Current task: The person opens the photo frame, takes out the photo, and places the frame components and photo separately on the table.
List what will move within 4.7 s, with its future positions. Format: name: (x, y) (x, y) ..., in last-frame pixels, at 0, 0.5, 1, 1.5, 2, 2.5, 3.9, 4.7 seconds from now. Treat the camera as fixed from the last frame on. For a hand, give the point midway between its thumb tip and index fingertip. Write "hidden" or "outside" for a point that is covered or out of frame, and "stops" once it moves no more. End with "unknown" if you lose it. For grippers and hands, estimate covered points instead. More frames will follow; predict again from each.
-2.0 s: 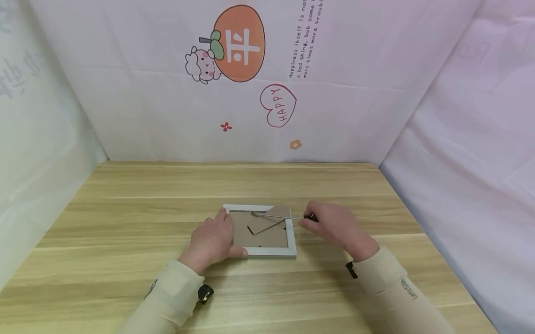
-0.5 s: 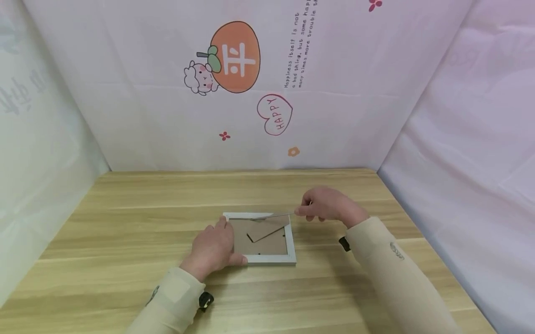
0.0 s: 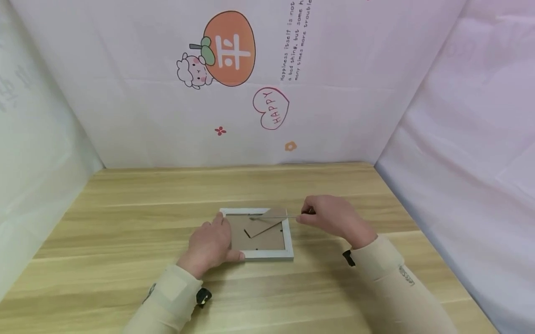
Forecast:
white photo frame: (256, 235) (256, 235) (256, 235) (256, 235) (256, 235) (256, 235) (248, 234) (243, 235)
black-handled screwdriver: (297, 216) (294, 216) (291, 206) (290, 202) (289, 199) (292, 204) (293, 215) (293, 216)
right hand: (306, 219) (303, 217) (302, 209) (300, 203) (300, 199) (302, 205) (302, 220) (302, 220)

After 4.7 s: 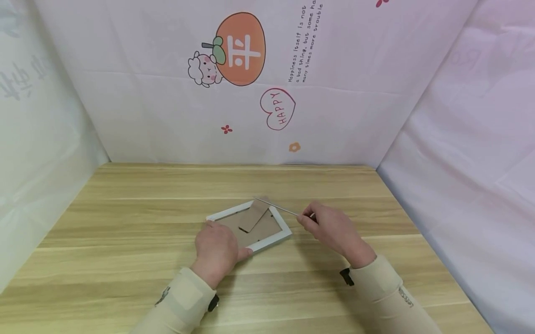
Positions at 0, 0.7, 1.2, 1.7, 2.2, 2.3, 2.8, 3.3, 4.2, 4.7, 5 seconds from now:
left hand: (236, 239) (236, 251) (238, 232) (239, 237) (239, 244) (239, 245) (239, 247) (239, 256) (239, 274) (240, 275) (241, 270)

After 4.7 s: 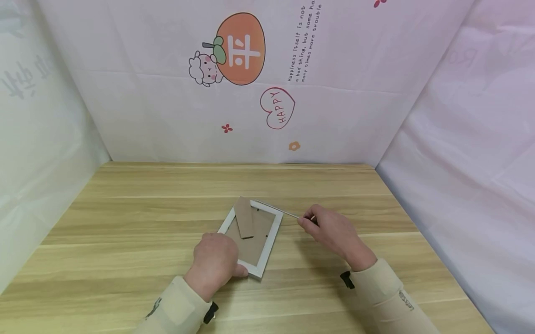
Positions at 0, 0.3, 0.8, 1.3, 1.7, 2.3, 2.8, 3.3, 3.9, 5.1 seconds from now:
left hand: (240, 271) (241, 266) (242, 262) (243, 262) (243, 260) (248, 241) (253, 235) stops

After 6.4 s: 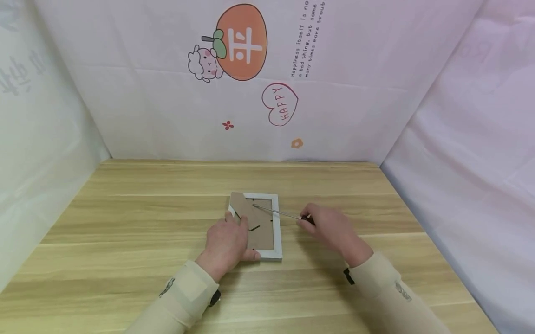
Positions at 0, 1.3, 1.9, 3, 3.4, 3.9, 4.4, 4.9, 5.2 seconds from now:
black-handled screwdriver: (298, 218) (295, 212) (295, 206) (297, 213) (296, 211) (293, 202) (293, 194) stops
right hand: (306, 222) (305, 217) (305, 209) (307, 217) (306, 216) (303, 204) (302, 196) (303, 190) (303, 196)

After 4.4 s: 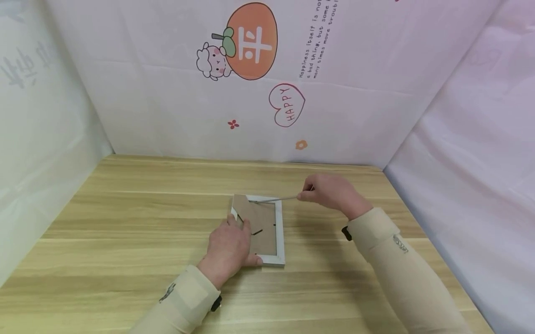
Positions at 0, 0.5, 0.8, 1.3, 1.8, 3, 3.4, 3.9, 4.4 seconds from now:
black-handled screwdriver: (298, 196) (298, 191) (299, 195) (302, 206) (300, 204) (296, 185) (296, 183) (297, 186) (301, 192)
right hand: (308, 198) (308, 192) (309, 199) (312, 210) (309, 208) (306, 185) (305, 182) (306, 187) (311, 193)

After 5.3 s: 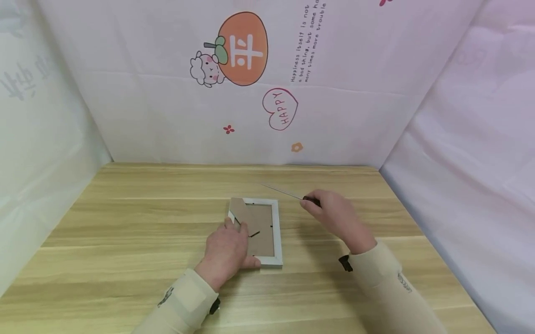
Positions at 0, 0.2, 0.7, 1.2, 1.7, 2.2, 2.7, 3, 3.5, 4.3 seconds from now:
white photo frame: (255, 233) (254, 233) (253, 235) (250, 235) (250, 237) (251, 236) (251, 236) (251, 236) (250, 236) (247, 241)
black-handled screwdriver: (302, 199) (302, 203) (306, 210) (304, 214) (305, 217) (306, 217) (304, 217) (304, 218) stops
left hand: (256, 244) (256, 244) (255, 247) (255, 247) (255, 247) (232, 241) (238, 226) (240, 224) (242, 224) (232, 239)
right hand: (308, 203) (311, 209) (315, 216) (313, 220) (313, 222) (314, 223) (313, 224) stops

